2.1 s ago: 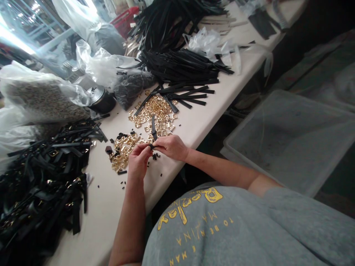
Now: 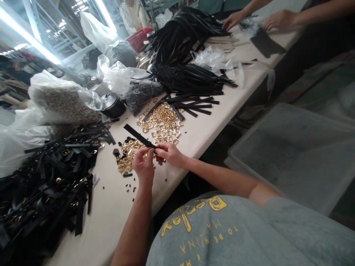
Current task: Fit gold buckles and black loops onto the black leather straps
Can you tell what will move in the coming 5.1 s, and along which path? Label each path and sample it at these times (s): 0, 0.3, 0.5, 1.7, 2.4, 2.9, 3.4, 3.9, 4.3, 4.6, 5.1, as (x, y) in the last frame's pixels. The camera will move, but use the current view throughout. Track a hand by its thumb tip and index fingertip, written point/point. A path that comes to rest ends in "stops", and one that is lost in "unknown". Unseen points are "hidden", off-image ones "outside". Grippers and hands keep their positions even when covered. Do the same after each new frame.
black leather strap with gold buckle: (140, 137) (139, 140) (141, 145) (141, 148) (141, 148) hidden hidden hidden hidden hidden hidden
left hand: (152, 149)/(150, 151) (150, 148)/(146, 151) (141, 146)/(143, 148) (153, 149)/(154, 147) unknown
right hand: (154, 151)/(154, 154) (156, 148)/(157, 152) (158, 150)/(160, 154) (160, 150)/(161, 154) (158, 150)/(158, 148) (158, 152)/(159, 149) (158, 153)/(157, 151) (170, 135)/(170, 135) (198, 112)/(200, 107) (184, 116)/(189, 113) (180, 113)/(182, 112)

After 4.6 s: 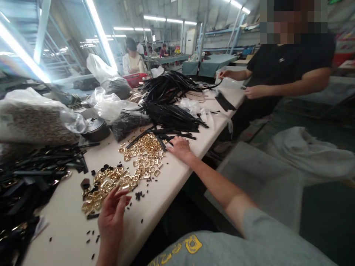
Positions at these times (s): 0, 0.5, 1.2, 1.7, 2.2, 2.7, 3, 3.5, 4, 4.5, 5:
black leather strap: (160, 142) (160, 139) (131, 198) (133, 204) (138, 204) (142, 200) (139, 201) (144, 213) (145, 210) (145, 207) (149, 199)
left hand: (126, 198)/(119, 187) (130, 197)/(128, 190) (99, 202)/(108, 192) (115, 205)/(113, 196) (125, 202)/(124, 193) (134, 206)/(133, 206) (128, 209)/(123, 203) (131, 211)/(131, 202) (128, 211)/(128, 202) (128, 216)/(125, 207) (133, 230)/(132, 230)
right hand: (167, 147)/(172, 144) (164, 144)/(166, 143) (146, 195)/(155, 206) (141, 207)/(138, 197) (136, 207)/(136, 205) (141, 202)/(143, 201) (144, 203)/(148, 205) (145, 208)/(153, 216) (143, 216)/(142, 207) (146, 212)/(147, 207) (157, 184)/(150, 175)

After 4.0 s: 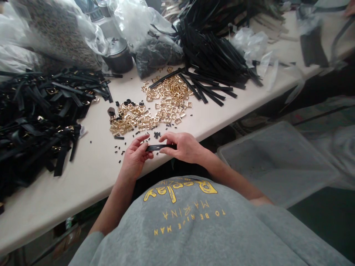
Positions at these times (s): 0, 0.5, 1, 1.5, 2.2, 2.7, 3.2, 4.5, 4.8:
black leather strap: (163, 147) (162, 145) (169, 140) (171, 139) (170, 139) (158, 147) (153, 150) (162, 150) (162, 149)
left hand: (148, 143)/(148, 137) (148, 146)/(146, 139) (151, 157)/(151, 156) (152, 159)/(151, 159) (151, 157)/(149, 157) (134, 148)/(130, 148) (128, 147)/(124, 148) (145, 149)/(144, 146) (146, 149)/(145, 146)
right hand: (161, 150)/(160, 144) (163, 149)/(165, 145) (178, 130)/(173, 120) (181, 128)/(178, 107) (181, 130)/(176, 113) (173, 153)/(171, 149) (169, 160)/(167, 156) (164, 154)/(160, 147) (160, 155)/(156, 145)

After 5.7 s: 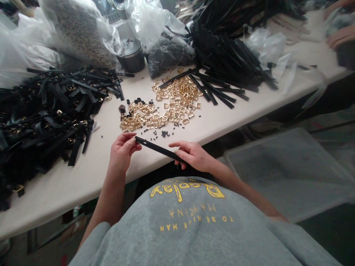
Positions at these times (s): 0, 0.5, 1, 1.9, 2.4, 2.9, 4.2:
black leather strap: (160, 149) (162, 152) (166, 152) (168, 149) (176, 140) (179, 137) (177, 151)
small black loop: hidden hidden hidden hidden hidden (132, 111) (172, 150)
left hand: (136, 140)/(135, 136) (140, 141)/(138, 137) (162, 153)/(160, 151) (161, 151)/(160, 151) (121, 112)/(124, 111) (132, 111)/(131, 113) (173, 152)/(170, 150)
right hand: (175, 153)/(168, 148) (174, 155)/(165, 149) (170, 157)/(162, 151) (166, 150)/(165, 152) (174, 140)/(173, 142) (174, 138)/(173, 139) (179, 149)/(173, 140)

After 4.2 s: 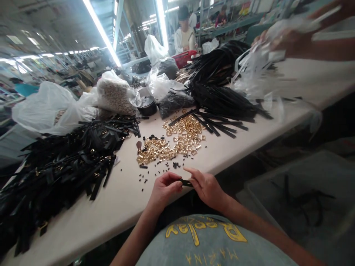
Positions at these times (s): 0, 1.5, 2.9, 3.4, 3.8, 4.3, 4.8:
black leather strap: (187, 183) (186, 163) (183, 166) (186, 171) (191, 177) (188, 176) (180, 168)
small black loop: (183, 182) (185, 161) (181, 165) (184, 169) (184, 171) (182, 169) hidden
gold buckle: hidden (170, 155) (173, 159) (176, 157) (178, 160) (178, 162) (179, 169)
left hand: (184, 184)/(181, 181) (168, 158)/(167, 158) (172, 159)/(168, 158) (177, 160)/(174, 156) (175, 161)/(177, 159) (175, 168)/(174, 163) (178, 170)/(176, 167)
right hand: (190, 180)/(183, 171) (187, 164)/(188, 167) (185, 169)/(186, 171) (187, 172)/(187, 175) (188, 174)/(186, 177) (184, 169)/(182, 173) (181, 170)/(179, 172)

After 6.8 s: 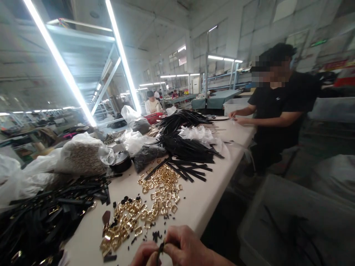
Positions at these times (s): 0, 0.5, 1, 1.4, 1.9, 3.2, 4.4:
black leather strap: (161, 248) (160, 247) (159, 246) (162, 222) (156, 210) (157, 198) (157, 202)
small black loop: hidden hidden hidden (163, 217) (156, 213) hidden hidden
gold buckle: (160, 250) (159, 248) (159, 246) (159, 234) (159, 232) hidden hidden
right hand: (165, 249)/(165, 253) (169, 261)/(165, 260) (160, 242)/(162, 241) (158, 249)/(157, 240) (158, 235)/(153, 235) (167, 218)/(168, 223) (164, 223)/(164, 224)

